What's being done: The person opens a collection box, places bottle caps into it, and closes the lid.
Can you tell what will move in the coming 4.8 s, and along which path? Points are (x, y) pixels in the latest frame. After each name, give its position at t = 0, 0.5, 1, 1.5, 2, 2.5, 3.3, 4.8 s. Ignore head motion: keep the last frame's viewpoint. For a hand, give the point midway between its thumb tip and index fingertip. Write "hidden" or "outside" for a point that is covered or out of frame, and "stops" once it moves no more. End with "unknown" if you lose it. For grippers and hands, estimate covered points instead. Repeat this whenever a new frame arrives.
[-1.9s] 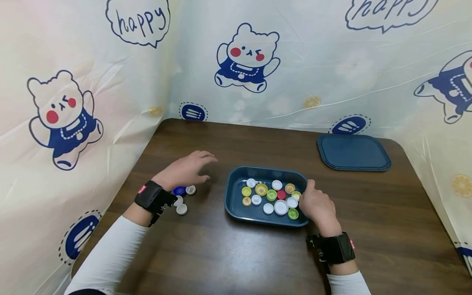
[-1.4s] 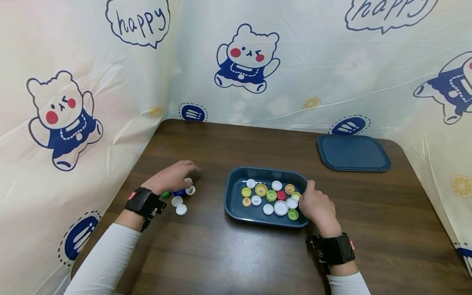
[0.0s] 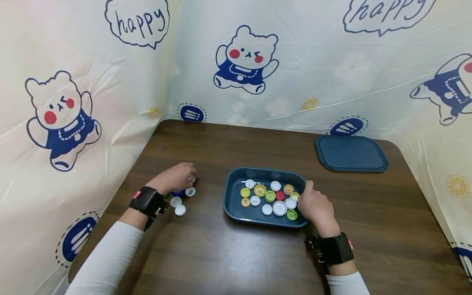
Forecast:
white bottle cap: (191, 179) (212, 176) (241, 184) (239, 191) (236, 197) stops
red bottle cap: hidden (169, 178) (169, 178) (169, 178) (169, 178) (170, 177) (171, 176) (248, 203)
left hand: (188, 182) (208, 180) (233, 188) (238, 195) (235, 192) (197, 167) (168, 179) (244, 206)

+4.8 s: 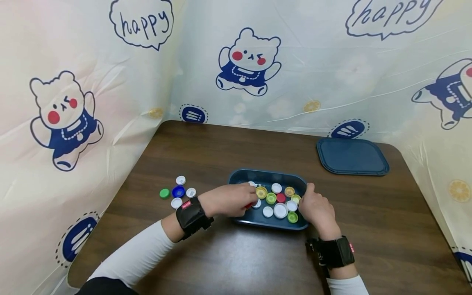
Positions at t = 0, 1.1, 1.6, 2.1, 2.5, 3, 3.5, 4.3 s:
white bottle cap: (181, 180) hidden hidden (182, 179) (194, 172) (238, 196) (236, 212) (236, 212)
left hand: (246, 208) (200, 168) (183, 176) (179, 180) (190, 175) (233, 196) (237, 199) (167, 184)

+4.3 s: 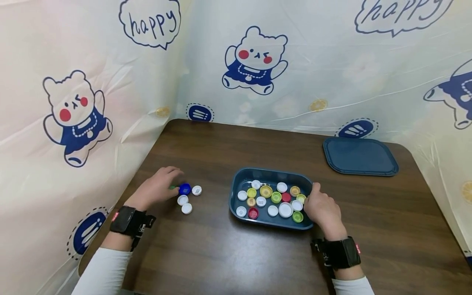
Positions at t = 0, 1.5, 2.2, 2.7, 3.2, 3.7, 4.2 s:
green bottle cap: hidden (234, 183) (265, 208) (264, 213) stops
white bottle cap: (197, 190) (197, 190) (197, 190) (197, 190) (197, 190) (197, 189) (213, 182)
left hand: (173, 182) (228, 186) (264, 205) (235, 183) (198, 182) (195, 190) (209, 185)

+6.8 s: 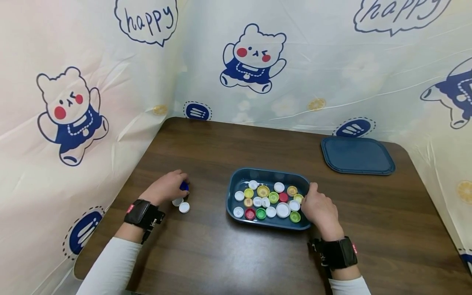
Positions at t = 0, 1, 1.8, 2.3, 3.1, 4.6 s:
blue bottle cap: (184, 186) (237, 182) (247, 191) stops
white bottle cap: (178, 201) hidden hidden hidden (177, 200) (243, 185)
left hand: (181, 189) (235, 187) (233, 182) (205, 183) (176, 203) (238, 190)

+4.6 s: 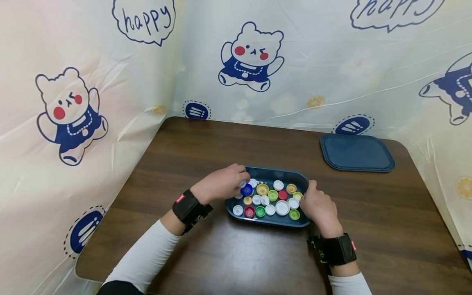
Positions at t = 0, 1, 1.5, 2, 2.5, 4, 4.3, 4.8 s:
white bottle cap: (242, 184) (262, 189) (262, 189) (262, 189) (262, 189) hidden hidden hidden
white bottle cap: (185, 205) (185, 205) (185, 205) (186, 205) (203, 195) (262, 188) stops
left hand: (238, 188) (231, 184) (192, 197) (184, 205) (200, 197) (251, 180) (238, 176) (228, 179)

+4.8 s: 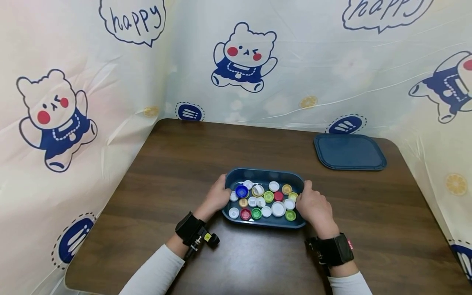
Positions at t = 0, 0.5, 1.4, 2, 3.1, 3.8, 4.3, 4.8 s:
dark blue box lid: (350, 152) (350, 152) (349, 152) (353, 153) (317, 127) (271, 148) (267, 184) (265, 194)
left hand: (222, 181) (222, 182) (222, 181) (222, 181) (228, 168) (214, 137) (221, 162) (222, 181)
right hand: (297, 191) (305, 175) (322, 161) (327, 157) (337, 130) (308, 142) (303, 171) (299, 186)

